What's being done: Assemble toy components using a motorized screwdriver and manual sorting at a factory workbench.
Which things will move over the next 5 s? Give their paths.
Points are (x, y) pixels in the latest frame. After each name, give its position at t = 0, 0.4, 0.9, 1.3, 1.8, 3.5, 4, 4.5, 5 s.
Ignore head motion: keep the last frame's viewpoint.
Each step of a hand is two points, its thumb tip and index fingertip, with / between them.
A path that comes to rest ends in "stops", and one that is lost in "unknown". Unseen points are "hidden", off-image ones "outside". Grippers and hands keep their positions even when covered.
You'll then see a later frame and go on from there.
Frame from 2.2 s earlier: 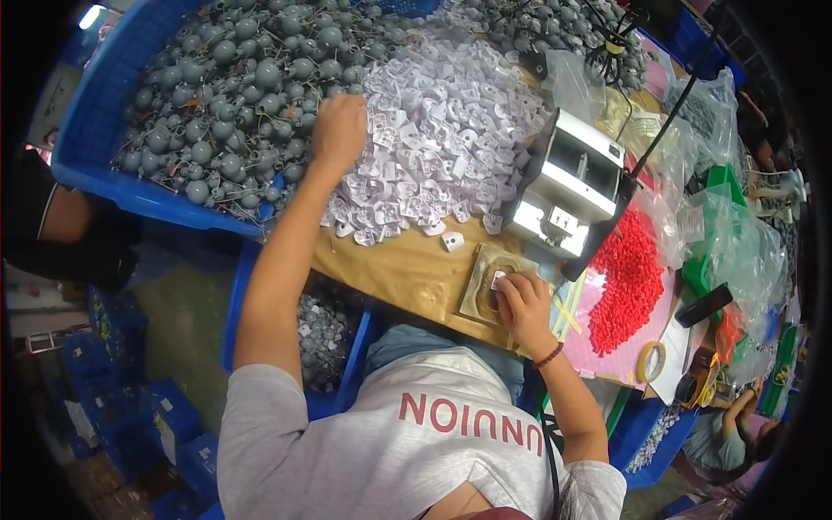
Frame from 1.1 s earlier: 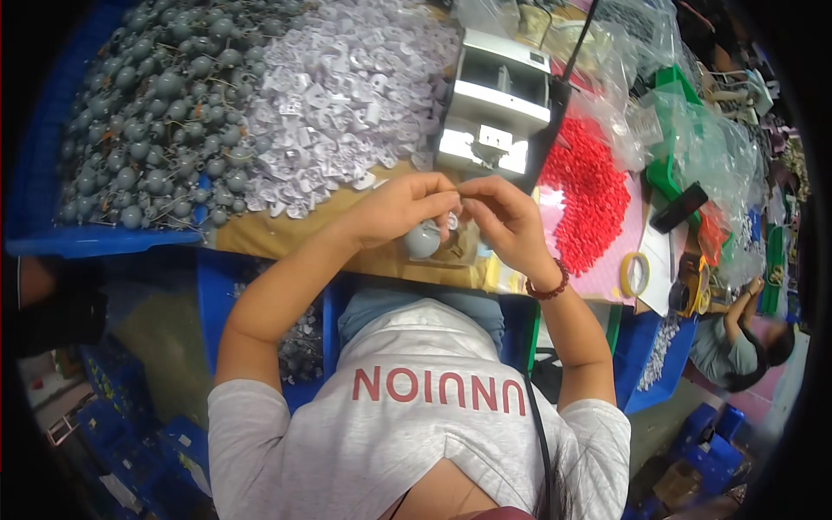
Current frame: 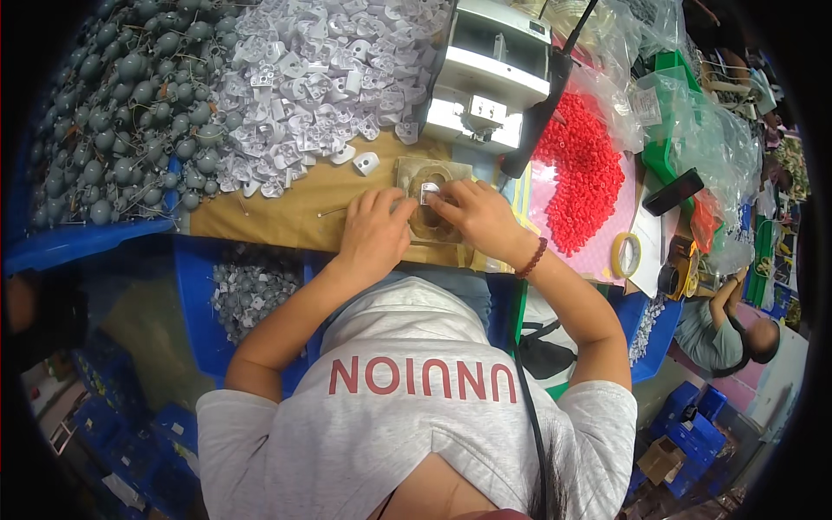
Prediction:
grey ball with cord: hidden hidden hidden hidden (478, 177) (437, 179) stops
left hand: (403, 229)/(416, 202) (414, 223)/(424, 194) (417, 221)/(424, 193) (422, 219)/(426, 199) (419, 220)/(428, 195) (420, 212)/(423, 200) (417, 215)/(420, 201) (420, 214)/(423, 200) (429, 202)/(434, 183)
right hand: (450, 218)/(433, 199) (448, 216)/(436, 205) (446, 216)/(439, 204) (460, 211)/(452, 190) (468, 184)/(471, 165) (429, 194)/(446, 175) (437, 195)/(449, 180) (435, 193)/(450, 165) (541, 110)/(563, 97)

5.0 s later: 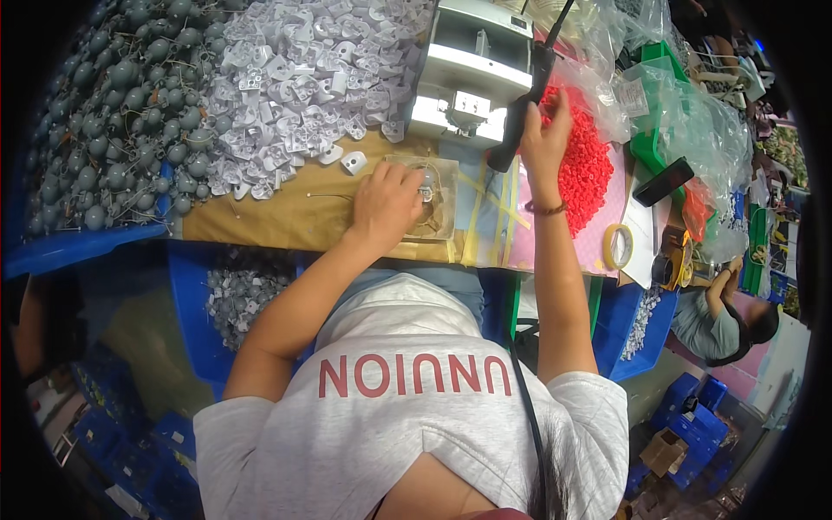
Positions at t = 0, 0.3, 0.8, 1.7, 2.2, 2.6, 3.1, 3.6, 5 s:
black electric screwdriver: (523, 107) (576, 116) (524, 46) (503, 126) (492, 147) (492, 177) (544, 123) (525, 109) (525, 109)
white plastic toy piece: (354, 162) (354, 162) (354, 162) (354, 162) (354, 162) (354, 162) (354, 162) (354, 162) (419, 199)
right hand: (525, 104)/(547, 90) (551, 99)/(579, 92) (476, 36)/(493, 33) (437, 141)/(464, 93) (425, 161)/(445, 133) (416, 185)/(429, 176) (538, 106)/(545, 104) (432, 167)/(432, 161) (491, 180)/(488, 168)

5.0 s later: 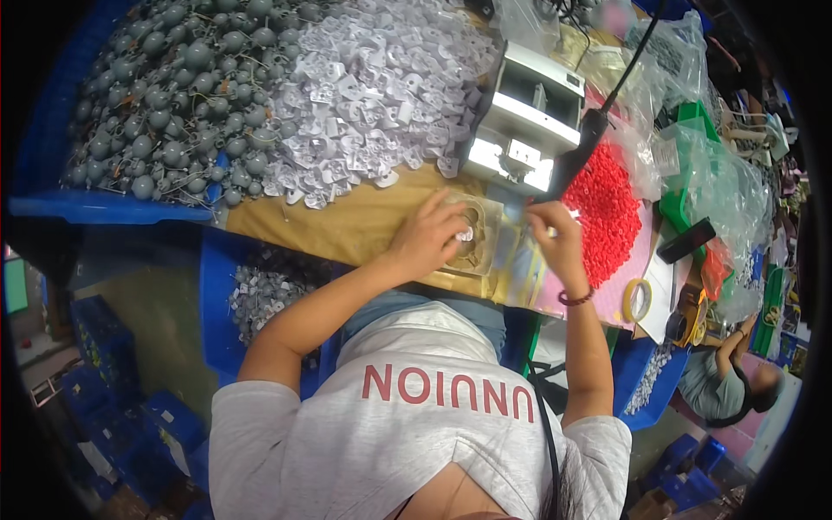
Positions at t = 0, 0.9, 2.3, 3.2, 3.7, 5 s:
grey ball with cord: hidden hidden hidden hidden (506, 217) (481, 218)
left hand: (455, 239)/(463, 224) (251, 132)/(250, 118) (443, 263)/(453, 248) (458, 250)/(466, 227) (454, 250)/(467, 229) (447, 248)/(465, 231)
right hand: (532, 225)/(531, 214) (474, 240)/(471, 224) (474, 246)/(467, 234) (517, 256)/(513, 235) (507, 227)/(515, 209) (485, 225)/(482, 217)

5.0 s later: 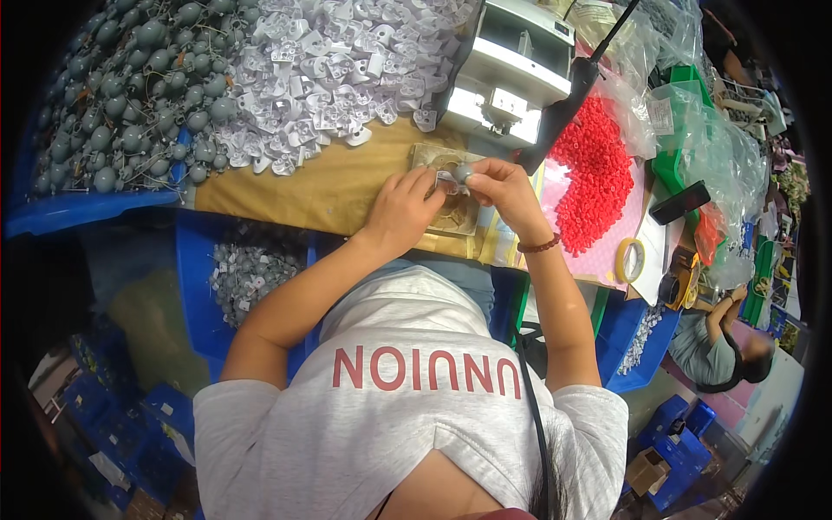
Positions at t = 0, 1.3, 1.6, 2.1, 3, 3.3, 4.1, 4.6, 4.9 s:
black electric screwdriver: (558, 116) (592, 129) (612, 113) (593, 71) (546, 106) (537, 127) (529, 177) (573, 143) (556, 116)
left hand: (426, 207)/(445, 188) (453, 190)/(453, 170) (455, 192)/(459, 170) (450, 193)/(450, 179) (443, 192)/(448, 171) (444, 192)/(445, 173) (447, 190)/(452, 174) (448, 188)/(449, 164) (449, 195)/(454, 175)
right hand: (467, 181)/(463, 173) (578, 113)/(575, 112) (580, 90)/(581, 95) (550, 65)/(558, 64) (488, 112)/(500, 96) (469, 141)/(494, 101) (464, 180)/(472, 155) (541, 132)/(548, 128) (542, 156)/(555, 143)

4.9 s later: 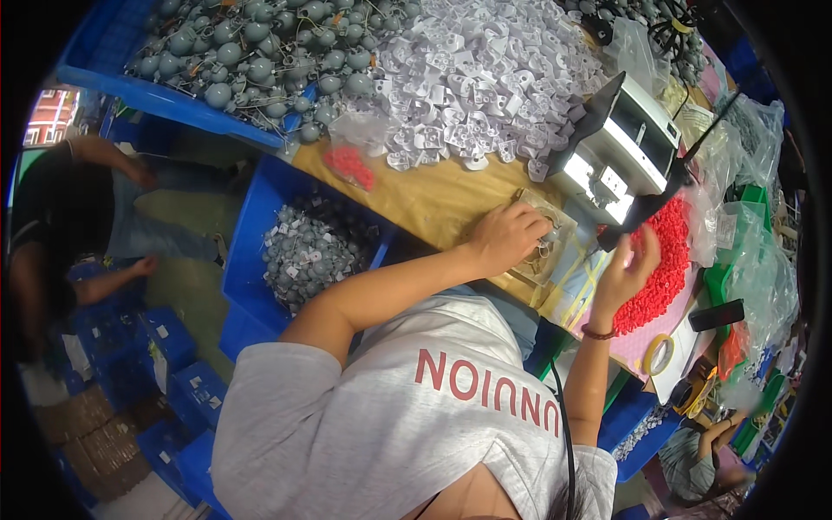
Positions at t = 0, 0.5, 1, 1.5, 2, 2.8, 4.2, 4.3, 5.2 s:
small clear bag of red parts: (354, 149) (354, 149) (354, 149) (371, 218) (495, 235) (490, 207) (512, 210) stops
handful of small red rings: hidden hidden hidden hidden hidden hidden (521, 207) (566, 222) (611, 289)
left hand: (535, 244)/(547, 227) (533, 239)/(541, 226) (358, 254)/(366, 229) (330, 209)/(390, 198) (446, 187)/(480, 192) (473, 202)/(469, 176) (498, 191)/(495, 178) (492, 189)/(491, 178) (605, 264)/(623, 260)
right hand: (623, 236)/(637, 228) (570, 215)/(563, 212) (423, 182)/(423, 164) (416, 242)/(397, 227) (518, 245)/(533, 212) (514, 211)/(520, 201) (528, 210)/(523, 202) (577, 226)/(565, 210) (641, 304)/(625, 274)

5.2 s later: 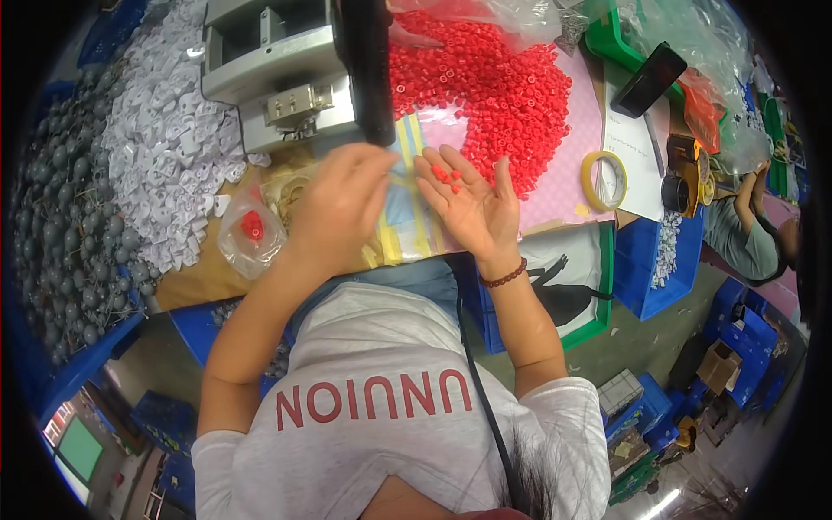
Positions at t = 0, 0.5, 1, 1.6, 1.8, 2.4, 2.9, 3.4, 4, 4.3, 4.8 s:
small clear bag of red parts: (252, 234) (252, 234) (252, 234) (252, 234) (252, 234) (252, 234) (252, 234) (247, 235) (299, 206) (434, 164) (474, 125)
handful of small red rings: (446, 177) (502, 167) (498, 160) (480, 161) (479, 162) (475, 163) (473, 156) (459, 140) hidden hidden hidden
single small red ring: hidden hidden (473, 133) (466, 154) (464, 157) (460, 153) hidden hidden hidden hidden hidden
left hand: (377, 181)/(391, 156) (464, 118)/(468, 109) (467, 140)/(472, 125) (463, 164)/(463, 146) (458, 164)/(461, 151) (455, 163)/(456, 147) (358, 222)/(363, 206) (270, 267)/(242, 242) (274, 255)/(251, 250) (393, 204)/(364, 155) (476, 168)/(480, 167)
right hand: (510, 158)/(447, 147) (567, 165)/(506, 136) (567, 158)/(501, 127) (552, 156)/(488, 128) (548, 155)/(485, 128) (541, 153)/(479, 127) (538, 149)/(475, 123) (534, 129)/(455, 108) (412, 176)/(383, 163) (482, 166)/(464, 170) (513, 127)/(506, 131)

